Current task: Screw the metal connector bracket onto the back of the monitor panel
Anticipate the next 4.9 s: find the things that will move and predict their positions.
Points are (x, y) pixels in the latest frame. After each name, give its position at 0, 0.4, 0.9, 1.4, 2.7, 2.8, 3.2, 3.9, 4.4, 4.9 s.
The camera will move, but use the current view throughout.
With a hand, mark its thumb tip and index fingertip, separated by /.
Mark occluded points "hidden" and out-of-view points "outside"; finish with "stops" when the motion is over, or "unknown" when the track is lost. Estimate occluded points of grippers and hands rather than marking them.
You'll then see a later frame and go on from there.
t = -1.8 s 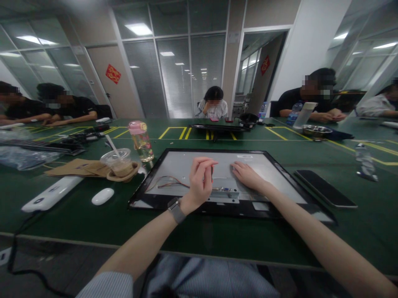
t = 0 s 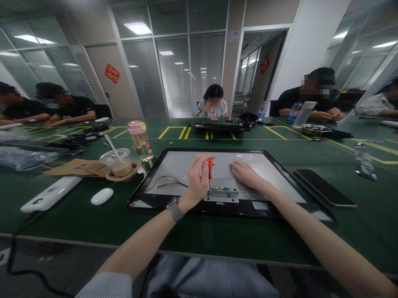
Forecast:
left hand: (207, 161)/(216, 160) (207, 160)/(213, 159) (208, 158)/(210, 159) (209, 157)/(212, 159) (211, 159)/(207, 161) (209, 159)/(207, 162) (211, 160)/(209, 161) stops

